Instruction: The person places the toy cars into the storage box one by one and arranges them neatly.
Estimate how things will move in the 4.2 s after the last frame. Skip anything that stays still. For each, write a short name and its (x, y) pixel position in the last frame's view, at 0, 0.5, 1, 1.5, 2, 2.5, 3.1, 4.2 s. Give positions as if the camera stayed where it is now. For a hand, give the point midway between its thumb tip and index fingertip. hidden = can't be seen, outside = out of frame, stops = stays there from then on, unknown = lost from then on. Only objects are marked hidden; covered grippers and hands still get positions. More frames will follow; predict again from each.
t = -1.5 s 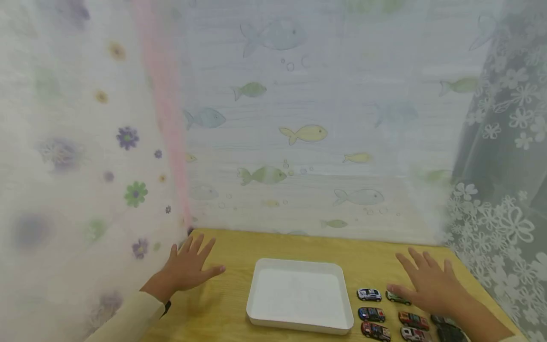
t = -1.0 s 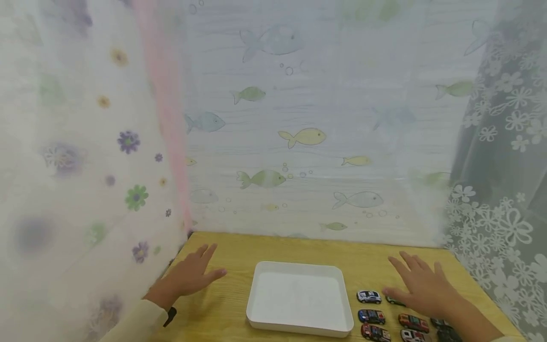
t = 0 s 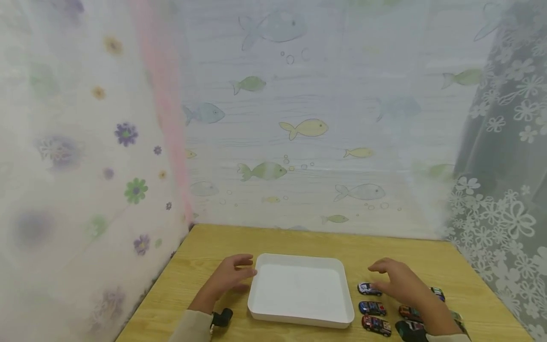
white and blue toy car: (369, 289) (369, 289) (368, 287) (361, 278) (351, 268) (332, 264) (315, 260) (282, 268)
right hand: (366, 278) (366, 285) (365, 287) (358, 279) (347, 268) (329, 265) (312, 261) (280, 269)

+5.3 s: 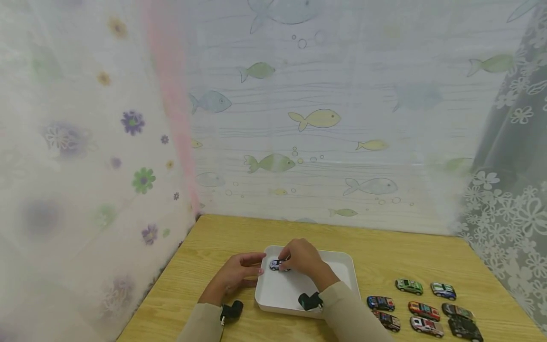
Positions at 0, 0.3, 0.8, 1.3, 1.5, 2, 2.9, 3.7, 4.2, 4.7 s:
right hand: (277, 264) (277, 264) (289, 264) (333, 271) (350, 275) (374, 283) (382, 298) (384, 302) stops

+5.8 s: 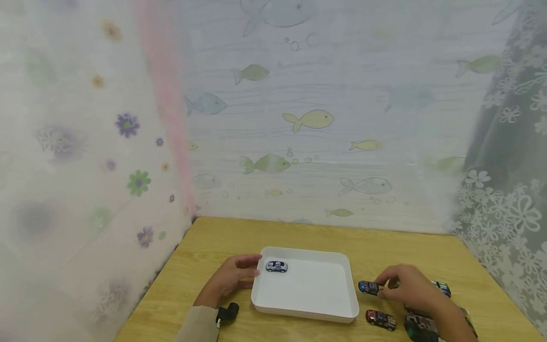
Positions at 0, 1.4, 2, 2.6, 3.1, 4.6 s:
dark blue toy car with orange rear: (371, 288) (327, 272) (313, 272) (298, 270) (291, 272) (275, 280)
right hand: (373, 289) (329, 274) (316, 273) (301, 271) (294, 274) (279, 281)

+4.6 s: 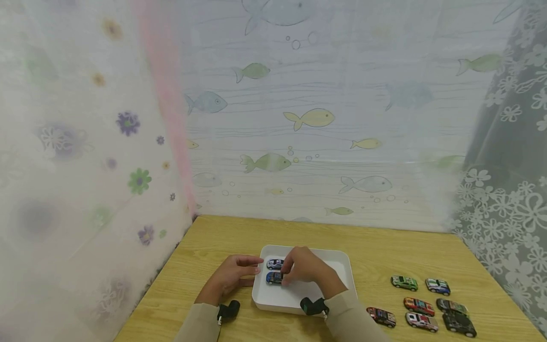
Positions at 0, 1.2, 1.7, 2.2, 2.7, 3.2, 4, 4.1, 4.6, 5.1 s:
dark blue toy car with orange rear: (276, 277) (276, 280) (280, 291) stops
left hand: (259, 265) (259, 265) (259, 265) (260, 271) (262, 280) stops
right hand: (280, 278) (282, 279) (288, 276) (305, 282) (339, 295) (365, 305) (387, 323) (387, 325) (387, 329) (389, 329)

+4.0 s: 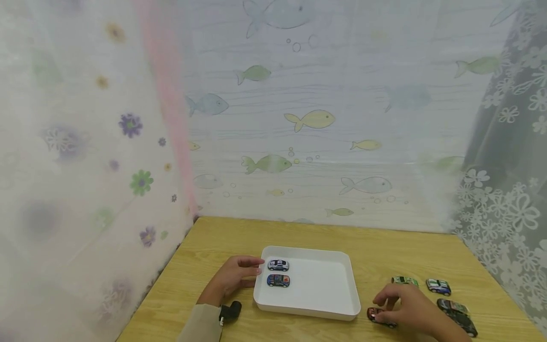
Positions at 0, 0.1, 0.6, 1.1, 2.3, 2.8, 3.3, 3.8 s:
red and black toy car: (380, 316) (380, 316) (380, 317) (380, 316) (371, 301) (368, 293) (349, 282) (333, 275)
right hand: (373, 309) (374, 310) (374, 315) (376, 315) (369, 303) (364, 293) (347, 284) (330, 276)

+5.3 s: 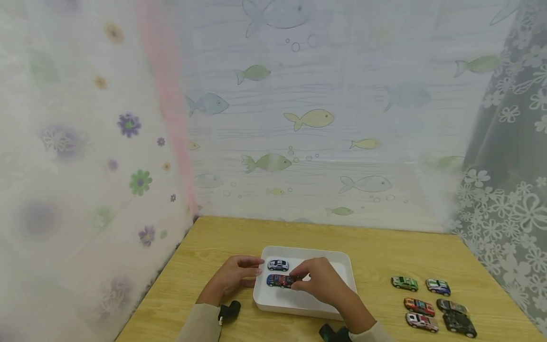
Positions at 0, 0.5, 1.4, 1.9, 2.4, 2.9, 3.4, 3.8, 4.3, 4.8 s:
red and black toy car: (291, 282) (281, 289) (276, 297) stops
right hand: (287, 282) (280, 289) (274, 296) (273, 296) (277, 290) (301, 282) (327, 275) (347, 271) (370, 268) (386, 274)

